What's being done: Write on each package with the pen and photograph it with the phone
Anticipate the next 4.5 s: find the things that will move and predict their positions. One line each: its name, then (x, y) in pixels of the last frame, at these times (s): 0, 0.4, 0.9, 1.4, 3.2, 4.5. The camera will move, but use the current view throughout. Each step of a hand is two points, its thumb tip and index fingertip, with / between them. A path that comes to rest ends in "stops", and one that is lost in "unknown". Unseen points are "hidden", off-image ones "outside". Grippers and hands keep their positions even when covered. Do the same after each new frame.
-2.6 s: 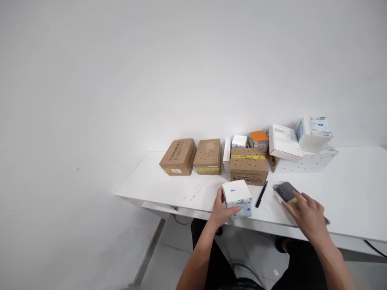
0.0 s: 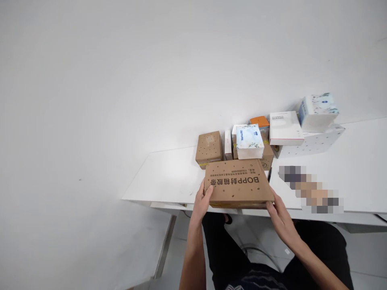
cardboard box with BOPP print: (238, 184) (235, 188) (230, 191) (225, 191) (234, 198) (234, 190)
black pen: (270, 173) (270, 173) (270, 173) (270, 173) (270, 173) (283, 167)
left hand: (212, 186)/(210, 176) (203, 202)/(202, 188) (187, 193)/(195, 188) (194, 197)/(199, 194) (194, 198)/(203, 200) (239, 181)/(241, 180)
right hand: (267, 203)/(267, 186) (264, 213)/(264, 195) (270, 210)/(263, 194) (261, 221)/(258, 202) (271, 205)/(263, 192) (266, 164)/(259, 166)

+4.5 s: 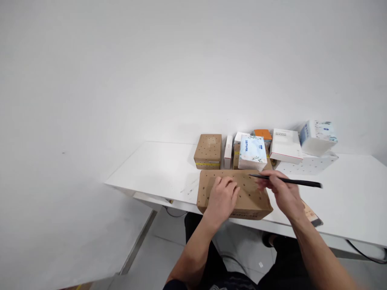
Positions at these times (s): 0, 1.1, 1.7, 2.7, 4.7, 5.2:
black pen: (286, 180) (256, 173) (266, 173) (263, 197) stops
smartphone in a clear case: (308, 211) (308, 211) (308, 211) (292, 200) (248, 206) (248, 205)
right hand: (270, 174)/(261, 176) (240, 171)/(240, 176) (248, 168)/(247, 172) (284, 199)/(291, 190) (256, 191)/(232, 193) (255, 192)/(234, 192)

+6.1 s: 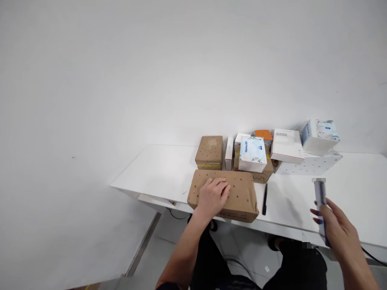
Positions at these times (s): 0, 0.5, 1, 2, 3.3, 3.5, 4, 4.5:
cardboard box with BOPP print: (223, 194) (207, 192) (177, 181) (175, 152) stops
cardboard box with narrow yellow tape: (209, 152) (209, 152) (209, 152) (209, 153) (208, 199) (213, 199) (222, 199) (236, 203)
smartphone in a clear case: (322, 211) (301, 201) (304, 203) (309, 208) stops
left hand: (227, 186)/(229, 186) (252, 215)/(236, 189) (177, 195)/(183, 183) (205, 153)/(199, 150) (193, 211)/(186, 192) (199, 223)/(194, 196) (199, 205)/(189, 190) (210, 212)/(202, 192)
right hand: (317, 203)/(316, 197) (296, 205)/(300, 196) (298, 202)/(297, 198) (264, 215)/(261, 210) (230, 217)/(220, 214) (250, 207)/(245, 202) (252, 204)/(249, 197) (261, 230)/(264, 217)

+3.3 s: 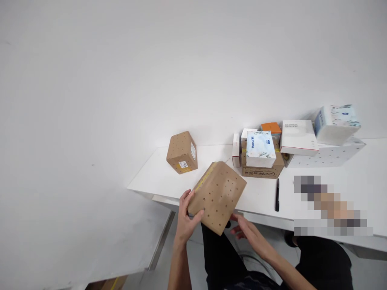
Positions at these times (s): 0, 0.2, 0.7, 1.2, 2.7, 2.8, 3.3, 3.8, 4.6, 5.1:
cardboard box with narrow yellow tape: (217, 197) (222, 196) (231, 196) (246, 199) (246, 190) stops
black pen: (278, 195) (278, 195) (278, 195) (278, 195) (278, 195) (278, 195) (288, 192) (336, 210) (243, 173) (242, 173)
left hand: (203, 209)/(195, 191) (209, 221)/(203, 195) (208, 203)/(198, 189) (220, 209)/(210, 191) (220, 207)/(217, 202) (218, 207)/(216, 201) (212, 205)/(210, 199) (219, 207)/(224, 202) (236, 190)/(243, 185) (236, 189)/(243, 186)
right hand: (241, 214)/(231, 211) (261, 203)/(255, 198) (262, 200)/(259, 193) (274, 226)/(277, 213) (279, 213)/(277, 202) (285, 208)/(281, 196) (289, 201)/(281, 198) (329, 201)/(327, 200) (255, 175)/(255, 179) (253, 176)/(254, 181)

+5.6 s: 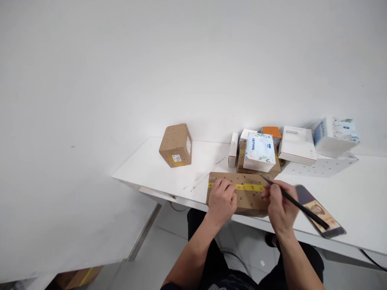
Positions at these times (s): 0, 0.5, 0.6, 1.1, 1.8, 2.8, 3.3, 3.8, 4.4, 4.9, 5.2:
cardboard box with narrow yellow tape: (239, 193) (241, 193) (241, 193) (242, 193) (239, 188) (234, 190) (241, 194) (204, 185) (204, 147) stops
black pen: (295, 201) (281, 192) (280, 192) (283, 198) stops
smartphone in a clear case: (317, 211) (317, 211) (317, 211) (309, 207) (267, 234) (257, 215) (294, 227) (314, 210) (318, 210) (320, 214) (320, 214)
thin white box: (233, 149) (233, 149) (233, 149) (233, 149) (233, 149) (233, 149) (233, 149) (233, 149) (233, 149) (233, 147) (221, 155)
left hand: (231, 191)/(238, 189) (231, 190)/(239, 189) (231, 190)/(238, 189) (231, 191)/(239, 189) (233, 190)/(238, 191) (232, 190)/(235, 193) (239, 196)/(238, 189) (200, 197)/(200, 180) (208, 150)/(203, 146) (235, 161)/(238, 155) (217, 168)/(220, 162)
right hand: (275, 186)/(273, 183) (279, 204)/(273, 189) (280, 202)/(275, 188) (298, 205)/(306, 197) (274, 212)/(245, 212) (263, 199)/(241, 189) (303, 211)/(275, 202) (303, 208)/(314, 199) (298, 202)/(304, 196) (273, 213)/(270, 206) (276, 220)/(273, 214)

